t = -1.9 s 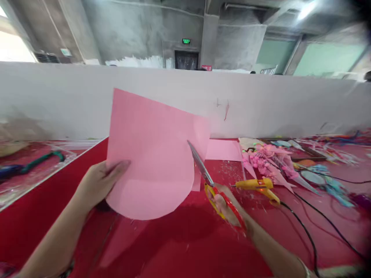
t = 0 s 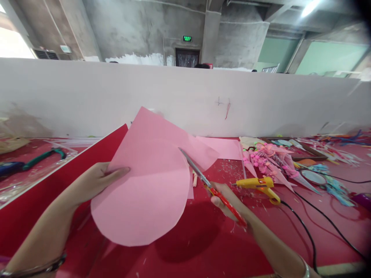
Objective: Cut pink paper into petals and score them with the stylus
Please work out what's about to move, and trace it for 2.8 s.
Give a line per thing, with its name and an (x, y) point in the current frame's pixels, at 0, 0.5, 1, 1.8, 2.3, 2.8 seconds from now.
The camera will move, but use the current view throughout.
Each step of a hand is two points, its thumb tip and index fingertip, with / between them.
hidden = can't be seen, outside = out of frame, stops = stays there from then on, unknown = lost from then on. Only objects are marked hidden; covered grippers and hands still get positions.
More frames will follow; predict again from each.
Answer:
pink paper circle: (144, 188) (144, 195) (143, 198) (182, 170) (191, 168) (165, 154)
red and yellow scissors: (208, 185) (207, 184) (207, 187) (217, 195) (224, 201) (213, 176)
pink paper offcut: (199, 151) (200, 149) (200, 159) (203, 138) (222, 133) (223, 142)
left hand: (130, 173)/(128, 181) (127, 167)/(127, 170) (129, 170)/(127, 175) (160, 189)/(163, 186) (190, 205)/(191, 204) (152, 182)/(149, 196)
right hand: (211, 199)/(215, 199) (208, 201)/(207, 196) (210, 197)/(213, 199) unknown

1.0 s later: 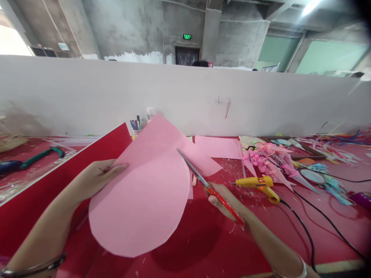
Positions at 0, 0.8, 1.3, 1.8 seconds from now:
pink paper circle: (142, 197) (181, 169) (191, 167) (165, 153)
red and yellow scissors: (207, 186) (217, 194) (223, 200) (212, 176)
pink paper offcut: (200, 158) (202, 137) (222, 132) (223, 141)
left hand: (128, 169)/(126, 175) (159, 189)/(163, 185) (189, 204)/(191, 203) (151, 181)/(149, 195)

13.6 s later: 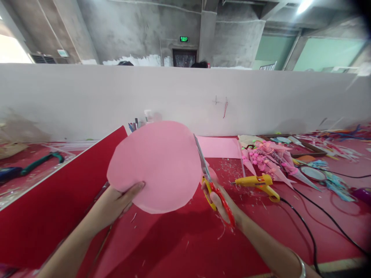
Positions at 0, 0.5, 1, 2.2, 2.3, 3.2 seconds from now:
pink paper circle: (157, 166) (157, 167) (158, 173) (139, 202) (137, 208) (137, 209)
red and yellow scissors: (208, 178) (209, 178) (208, 177) (202, 183) (201, 184) (198, 188)
left hand: (142, 185)/(123, 209) (144, 186)/(124, 207) (146, 190)/(126, 207) (121, 217)/(113, 239) (121, 223)/(120, 234) (120, 230)/(122, 228)
right hand: (210, 192)/(205, 192) (211, 188)/(209, 198) (211, 188)/(205, 195) (208, 208)/(200, 201) unknown

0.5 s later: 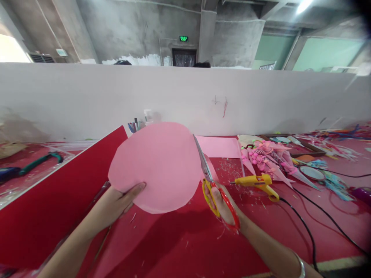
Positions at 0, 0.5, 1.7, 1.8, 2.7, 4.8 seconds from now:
pink paper circle: (157, 167) (158, 173) (138, 202) (137, 208) (136, 209) (133, 200)
red and yellow scissors: (209, 178) (208, 177) (201, 183) (201, 184) (197, 187) (203, 180)
left hand: (143, 186)/(124, 207) (145, 190)/(125, 207) (121, 218)/(113, 239) (120, 224)/(119, 234) (119, 230)/(122, 228) (116, 215)/(119, 224)
right hand: (211, 187)/(209, 197) (210, 188)/(204, 194) (208, 208)/(199, 201) unknown

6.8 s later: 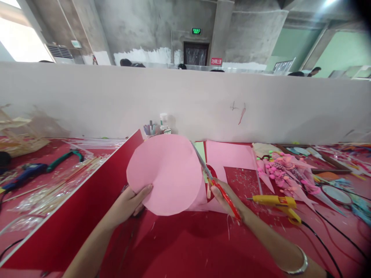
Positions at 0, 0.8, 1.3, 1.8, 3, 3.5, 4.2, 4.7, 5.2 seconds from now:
pink paper circle: (165, 174) (165, 171) (166, 175) (162, 173) (144, 216) (162, 237) (185, 266) (189, 264) (189, 264)
red and yellow scissors: (209, 175) (214, 176) (218, 177) (222, 178) (229, 154) (226, 154) (236, 163) stops
pink paper offcut: (203, 205) (203, 205) (203, 205) (203, 205) (203, 205) (203, 205) (203, 205) (208, 170) (210, 177)
left hand: (151, 186)/(138, 208) (150, 182)/(137, 200) (151, 184)/(136, 202) (149, 183)/(134, 203) (135, 230)/(126, 257) unknown

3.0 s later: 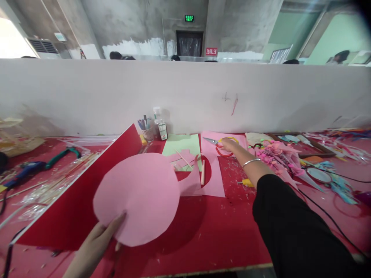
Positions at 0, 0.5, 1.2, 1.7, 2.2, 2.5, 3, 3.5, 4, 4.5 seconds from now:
pink paper circle: (138, 198) (155, 216) (177, 238) (181, 237) stops
pink paper offcut: (200, 189) (200, 189) (200, 189) (197, 158) (199, 164) (197, 164) (196, 176) (157, 170) (180, 168) (183, 170)
right hand: (219, 147)/(220, 143) (211, 151)/(211, 147) (202, 150)/(202, 148) (208, 150)/(200, 146) (199, 163)/(193, 148) (207, 165)/(208, 165) (218, 171)/(214, 175) (231, 173)/(221, 147) (195, 167)/(201, 171) (184, 155)/(185, 158)

